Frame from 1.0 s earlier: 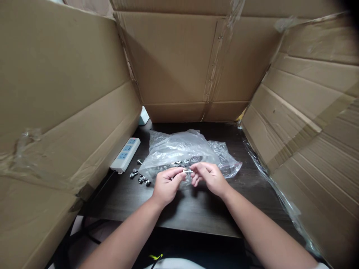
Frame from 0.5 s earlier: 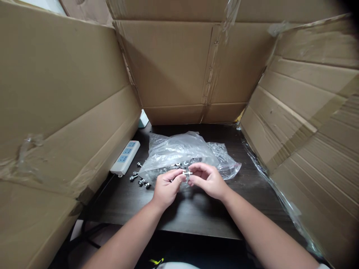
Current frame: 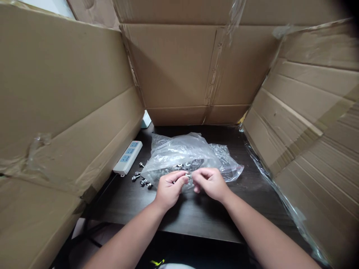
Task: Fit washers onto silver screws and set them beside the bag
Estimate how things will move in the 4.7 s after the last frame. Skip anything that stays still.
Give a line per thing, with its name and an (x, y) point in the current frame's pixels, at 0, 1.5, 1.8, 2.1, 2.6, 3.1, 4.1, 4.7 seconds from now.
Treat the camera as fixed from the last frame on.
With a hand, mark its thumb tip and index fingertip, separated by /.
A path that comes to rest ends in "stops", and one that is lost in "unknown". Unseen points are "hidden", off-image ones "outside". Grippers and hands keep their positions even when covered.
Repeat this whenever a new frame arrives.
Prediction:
right hand: (193, 173)/(193, 179) (195, 170)/(196, 186) (198, 168)/(196, 180) (192, 178)/(189, 176) (195, 178)/(191, 177) (194, 176)/(193, 183) (193, 177)/(194, 182) (192, 176)/(194, 185)

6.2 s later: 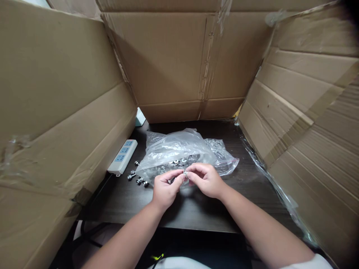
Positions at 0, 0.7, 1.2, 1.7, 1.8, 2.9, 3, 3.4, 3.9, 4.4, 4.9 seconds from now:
silver screw with washer: (185, 173) (185, 173) (185, 174) (121, 158) (131, 158) hidden hidden hidden hidden hidden hidden
silver screw: hidden hidden hidden hidden hidden hidden hidden (184, 178) (191, 177) (187, 173) (177, 175)
handful of silver screws: hidden hidden hidden (106, 173) (119, 166) (178, 183) (179, 180) (179, 181) (174, 181) (169, 181) (163, 182)
left hand: (184, 176)/(186, 172) (183, 175)/(185, 171) (184, 175)/(186, 172) (121, 163)/(120, 159) (128, 160)/(127, 158) (180, 168)/(185, 170) (180, 166)/(187, 167) (182, 168)/(185, 168) (190, 176)/(191, 183) (187, 174)/(188, 178) (175, 177)/(178, 178)
right hand: (186, 174)/(187, 179) (189, 175)/(186, 170) (189, 176)/(186, 176) (192, 172)/(190, 169) (191, 172)/(189, 169) (186, 193)/(181, 190) (184, 191)/(181, 189) (187, 182)/(184, 181) (190, 181)/(192, 182) (192, 178)/(187, 178) (183, 172)/(174, 169)

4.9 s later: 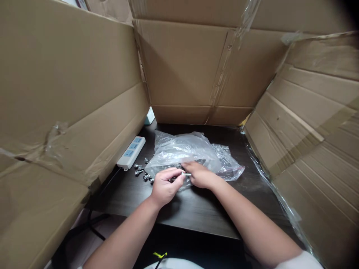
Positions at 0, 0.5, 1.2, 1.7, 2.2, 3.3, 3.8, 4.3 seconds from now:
silver washer: hidden hidden (189, 164) (191, 167) (189, 169) (184, 169) stops
left hand: (184, 176)/(187, 178) (185, 176)/(187, 179) (184, 175)/(185, 179) (186, 173)/(188, 173) (186, 173)/(188, 173) (184, 170)/(181, 176) (184, 172)/(179, 180) (184, 172)/(184, 178)

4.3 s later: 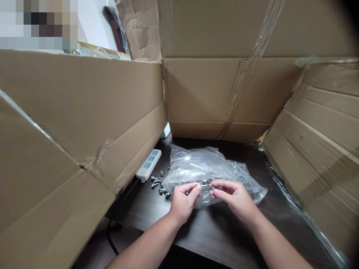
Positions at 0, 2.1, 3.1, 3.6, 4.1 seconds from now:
left hand: (202, 187)/(202, 193) (204, 188)/(205, 190) (204, 188)/(205, 192) (207, 193)/(210, 194) (206, 191)/(208, 191)
right hand: (213, 190)/(209, 185) (213, 193)/(210, 182) (216, 186)/(211, 184) (211, 190)/(211, 193) (212, 195)/(210, 190)

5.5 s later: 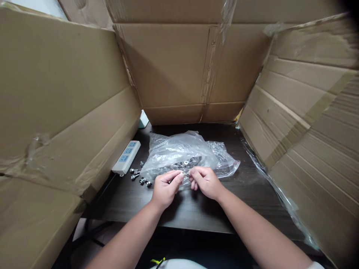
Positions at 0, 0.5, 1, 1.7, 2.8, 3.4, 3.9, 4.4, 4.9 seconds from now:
right hand: (189, 172)/(189, 179) (187, 175)/(189, 183) (187, 179)/(187, 177) (188, 177)/(189, 180) (190, 176)/(187, 170) (193, 165)/(198, 182) (188, 178)/(186, 177) (187, 175)/(190, 184) (184, 180)/(185, 184)

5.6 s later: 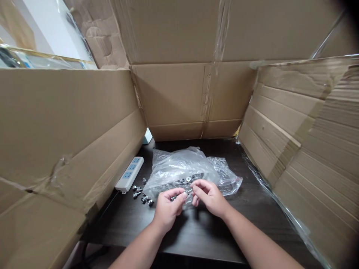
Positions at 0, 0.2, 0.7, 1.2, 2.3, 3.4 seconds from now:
silver screw: (188, 193) (188, 193) (188, 194) (189, 193) (189, 195) (137, 176)
silver washer: (186, 193) (187, 193) (187, 194) (187, 193) (188, 195) (134, 177)
small silver nut: (189, 193) (189, 193) (189, 194) (188, 193) (189, 195) (135, 176)
left hand: (187, 193)/(187, 195) (188, 195)/(189, 197) (188, 195)/(188, 196) (186, 194)/(188, 194) (188, 197)/(190, 194) (135, 182)/(134, 177)
right hand: (191, 189)/(191, 192) (191, 196)/(188, 193) (191, 195)/(189, 193) (190, 195)/(188, 191) (190, 194)/(193, 207) (197, 195)/(192, 192)

